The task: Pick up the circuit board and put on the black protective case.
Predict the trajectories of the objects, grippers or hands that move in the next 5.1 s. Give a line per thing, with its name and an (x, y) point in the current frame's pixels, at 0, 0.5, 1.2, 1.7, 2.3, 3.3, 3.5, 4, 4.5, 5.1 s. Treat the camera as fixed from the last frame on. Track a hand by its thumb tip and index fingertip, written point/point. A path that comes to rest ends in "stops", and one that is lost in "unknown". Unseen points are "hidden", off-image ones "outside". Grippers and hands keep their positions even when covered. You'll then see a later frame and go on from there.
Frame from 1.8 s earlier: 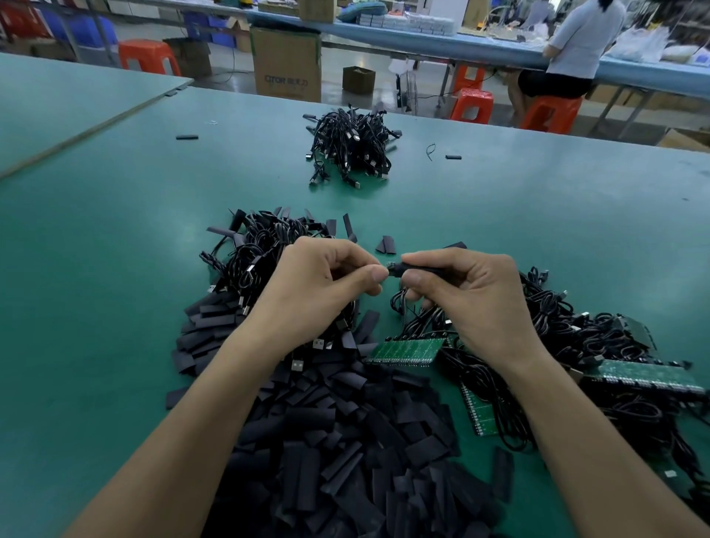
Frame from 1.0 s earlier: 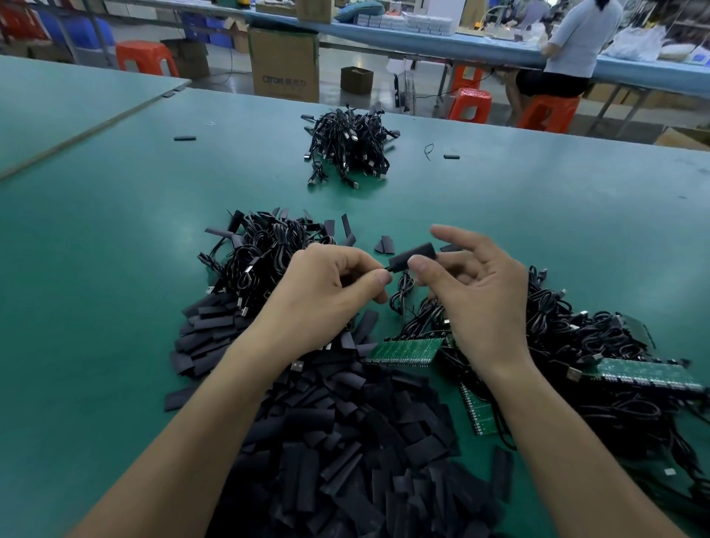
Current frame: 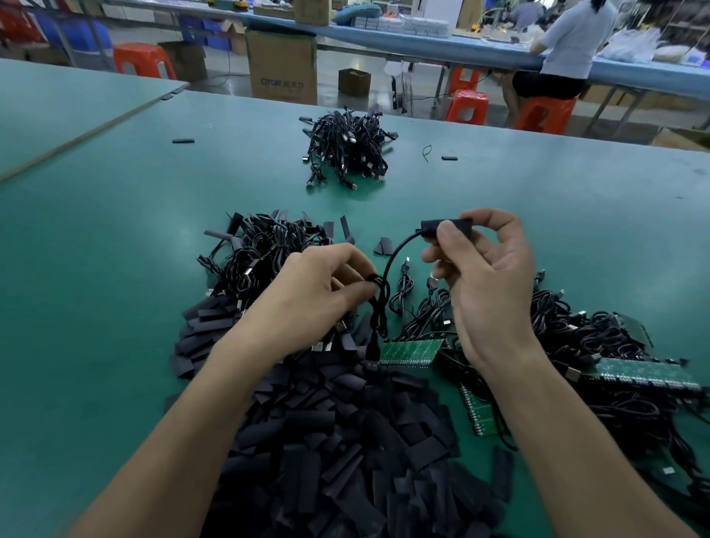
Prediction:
small circuit board with black cable: (383, 277) (282, 231) hidden hidden hidden hidden hidden hidden hidden hidden
black protective sleeve: (446, 228) (282, 208) hidden hidden hidden hidden hidden hidden hidden hidden
green circuit board panel with cables: (408, 353) (387, 355) (426, 294) (422, 304) (431, 297) hidden hidden (442, 316) stops
small circuit board with black cable: hidden hidden hidden hidden (378, 275) (319, 211) (332, 213) (345, 221) (387, 256) (395, 265)
black protective sleeve: hidden hidden hidden hidden hidden hidden hidden hidden (412, 298) (442, 271)
left hand: (376, 286)/(376, 279) (277, 214)/(267, 203) (405, 304)/(393, 298) (401, 321)/(388, 311) (388, 282)/(380, 287) (311, 210)/(331, 220) (318, 224)/(340, 202) (337, 230)/(350, 206) (379, 265)/(373, 249) (385, 272)/(381, 258)
right hand: (441, 229)/(462, 221) (366, 384)/(356, 328) (406, 305)/(408, 299) (402, 319)/(404, 317) (402, 311)/(405, 306) (385, 339)/(360, 323) (411, 345)/(376, 347) (425, 440)/(444, 401) (397, 306)/(396, 299) (416, 276)/(425, 255)

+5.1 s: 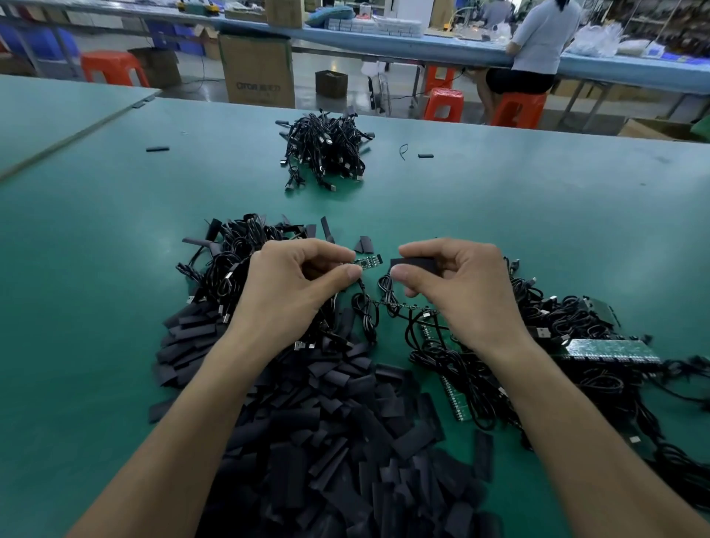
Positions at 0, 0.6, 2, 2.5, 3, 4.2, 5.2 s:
small circuit board with black cable: (368, 262) (376, 262) (375, 274) (379, 273) (374, 267) (377, 266) (374, 277)
black protective sleeve: (413, 265) (415, 264) (406, 272) (413, 270) (427, 267) (409, 269) (401, 275)
left hand: (359, 269)/(355, 257) (365, 269)/(364, 263) (368, 275)/(363, 275) (370, 277)/(366, 275) (365, 273)/(362, 270) (368, 273)/(365, 270) (367, 280)/(366, 276)
right hand: (389, 271)/(396, 251) (390, 260)/(396, 253) (389, 277)/(389, 260) (395, 269)/(387, 253) (398, 260)/(396, 251) (382, 273)/(398, 245) (382, 282)/(385, 256)

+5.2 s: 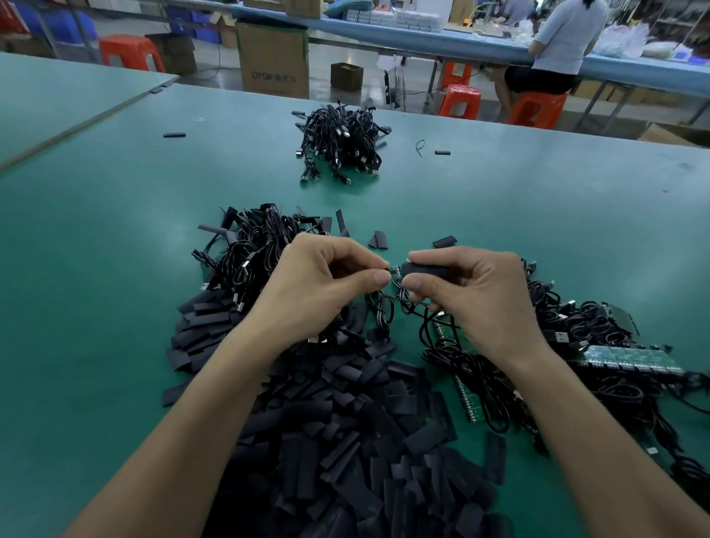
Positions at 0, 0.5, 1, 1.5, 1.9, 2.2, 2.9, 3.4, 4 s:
green circuit board panel with cables: (433, 308) (433, 308) (433, 308) (433, 308) (433, 308) (433, 308) (407, 303) (422, 296) (428, 294)
small circuit board with black cable: (395, 272) (400, 278) (402, 273) (395, 266) (391, 273) (403, 273) (291, 230) hidden hidden
black protective sleeve: (425, 272) (426, 278) (431, 274) (415, 252) (407, 252) (423, 239) hidden hidden hidden
left hand: (388, 275)/(387, 270) (400, 278)/(382, 273) (393, 272)/(386, 287) (390, 269)/(391, 286) (391, 275)/(393, 288) (412, 293)/(397, 280) (308, 225)/(286, 226) (392, 267)/(375, 260) (407, 304)/(402, 304)
right hand: (405, 277)/(409, 251) (403, 287)/(401, 265) (410, 282)/(409, 258) (423, 252)/(432, 232) (407, 251)/(419, 228) (421, 234)/(429, 206) (394, 306)/(381, 288) (400, 310)/(418, 293) (414, 309)/(421, 297)

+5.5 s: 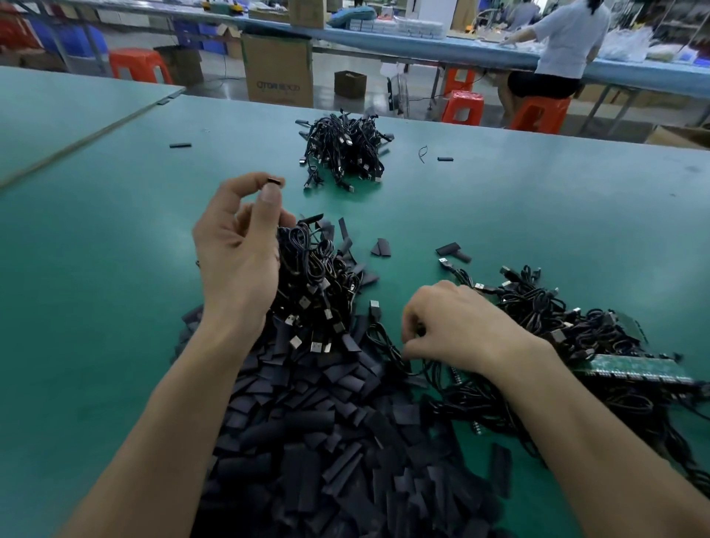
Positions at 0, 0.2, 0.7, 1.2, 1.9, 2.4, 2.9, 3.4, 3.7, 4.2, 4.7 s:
small circuit board with black cable: (274, 184) (303, 194) (358, 224) (377, 243) (387, 258) (388, 260) (382, 283) (386, 274) (388, 277) (391, 273) (384, 269)
black protective sleeve: hidden hidden hidden (415, 253) (423, 257) (420, 262) (409, 282) (411, 274) (414, 276) (406, 252) (396, 247)
left hand: (267, 183)/(278, 181) (292, 203)/(316, 184) (344, 238)/(351, 225) (362, 248)/(378, 234) (373, 262)/(379, 257) (375, 264)/(380, 264) (382, 284)/(375, 269) (379, 270)/(376, 294) (383, 279)/(380, 300) (391, 276)/(391, 298) (386, 274)/(389, 296)
right hand: (403, 347)/(407, 347) (367, 372)/(363, 355) (355, 379)/(367, 366) (418, 253)/(407, 239) (411, 256)/(415, 244) (404, 269)/(408, 245) (388, 291)/(383, 268) (400, 277)/(398, 262) (395, 281)/(392, 258) (402, 257)/(415, 222) (387, 257)/(401, 216)

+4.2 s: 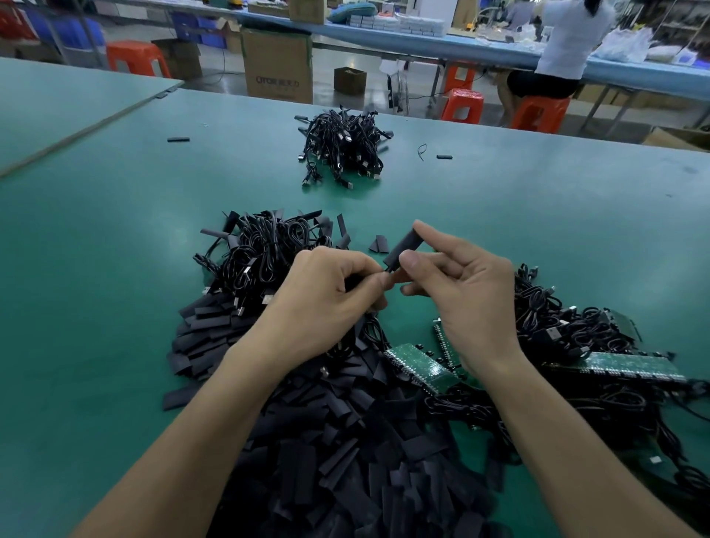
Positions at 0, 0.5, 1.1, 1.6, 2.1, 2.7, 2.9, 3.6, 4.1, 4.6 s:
green circuit board panel with cables: (423, 369) (423, 369) (423, 369) (420, 331) (418, 301) (428, 294) (429, 290) (446, 300) (417, 342) (405, 408)
small circuit board with black cable: (388, 270) (382, 266) (361, 251) (265, 186) hidden hidden hidden hidden hidden hidden
black protective sleeve: (404, 249) (394, 244) (396, 203) (257, 155) hidden hidden hidden hidden hidden hidden
small circuit board with black cable: hidden hidden hidden hidden hidden hidden hidden (414, 284) (326, 174) (312, 187)
left hand: (389, 272)/(389, 295) (384, 271)/(386, 293) (379, 271)/(366, 239) (276, 185)/(264, 163) (315, 194)/(298, 177) (413, 300)/(406, 298) (413, 291)/(405, 294) (420, 293)/(415, 295) (315, 175)/(326, 177) (297, 195)/(318, 163)
right hand: (400, 254)/(413, 220) (385, 254)/(400, 213) (411, 236)/(444, 184) (400, 349)/(382, 308) (400, 298)/(410, 279) (421, 296)/(424, 264) (424, 288)/(424, 256) (440, 290)/(432, 270) (381, 333)/(389, 328) (346, 340)/(366, 334)

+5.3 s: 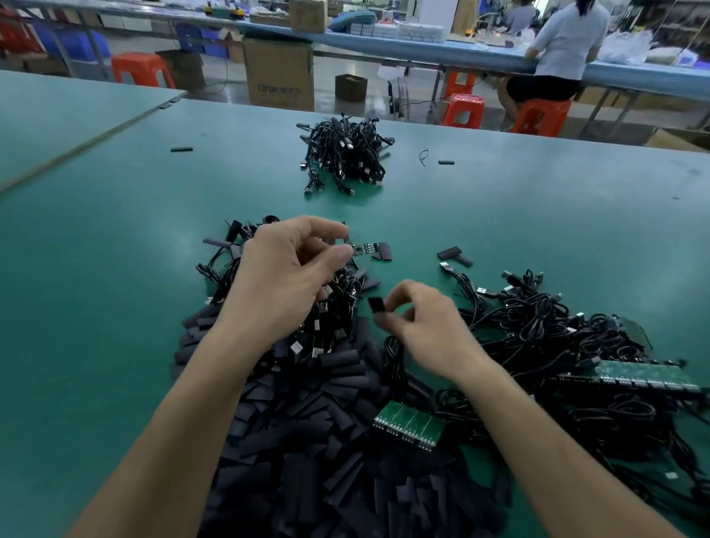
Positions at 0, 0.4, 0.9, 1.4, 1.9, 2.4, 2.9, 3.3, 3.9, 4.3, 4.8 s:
small circuit board with black cable: (364, 250) (372, 253) (384, 256) (388, 257) (385, 257) (383, 268) (381, 279) (382, 277) (378, 270) (373, 261) (375, 259)
black protective sleeve: (377, 305) (419, 260) (430, 262) (428, 263) (423, 262) (414, 272) (405, 280) (410, 279) (400, 260) (396, 249) (400, 249)
left hand: (347, 248)/(349, 234) (352, 251)/(358, 242) (367, 259)/(372, 248) (372, 257)/(376, 252) (371, 256)/(375, 254) (369, 264)/(375, 258) (380, 279)/(378, 264) (372, 271)/(368, 283) (370, 272)/(375, 278) (368, 266)/(374, 273) (369, 263)/(377, 272)
right hand: (374, 315)/(386, 313) (424, 263)/(413, 244) (407, 269)/(417, 245) (406, 265)/(413, 247) (401, 268)/(411, 244) (402, 283)/(398, 258) (386, 293)/(385, 266) (391, 286)/(391, 270) (402, 264)/(418, 235) (392, 263)/(411, 226) (408, 257)/(421, 232)

